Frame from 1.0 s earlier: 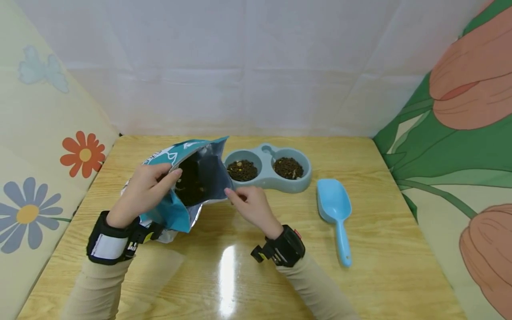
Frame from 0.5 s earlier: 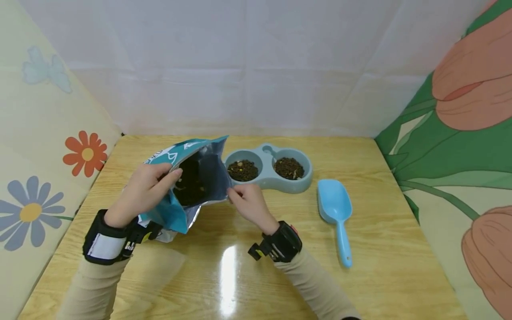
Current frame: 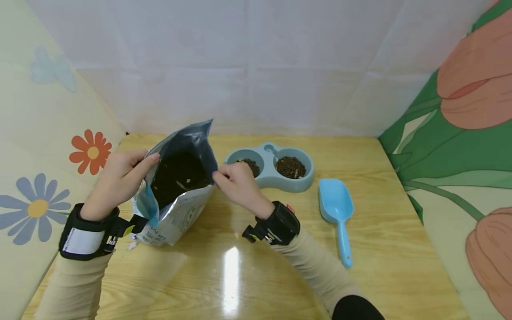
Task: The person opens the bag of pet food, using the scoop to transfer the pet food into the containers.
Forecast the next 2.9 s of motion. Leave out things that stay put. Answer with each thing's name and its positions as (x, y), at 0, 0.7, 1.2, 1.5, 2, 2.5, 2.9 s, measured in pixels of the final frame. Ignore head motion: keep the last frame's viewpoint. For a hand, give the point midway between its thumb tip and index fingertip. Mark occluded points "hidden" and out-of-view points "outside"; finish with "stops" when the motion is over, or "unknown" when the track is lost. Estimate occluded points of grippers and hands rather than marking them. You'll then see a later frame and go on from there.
left hand: (161, 167) (160, 168) (163, 182) (174, 201) (164, 199) (158, 195) (158, 195)
right hand: (233, 179) (220, 165) (216, 163) (211, 161) (202, 158) (214, 147) (201, 111)

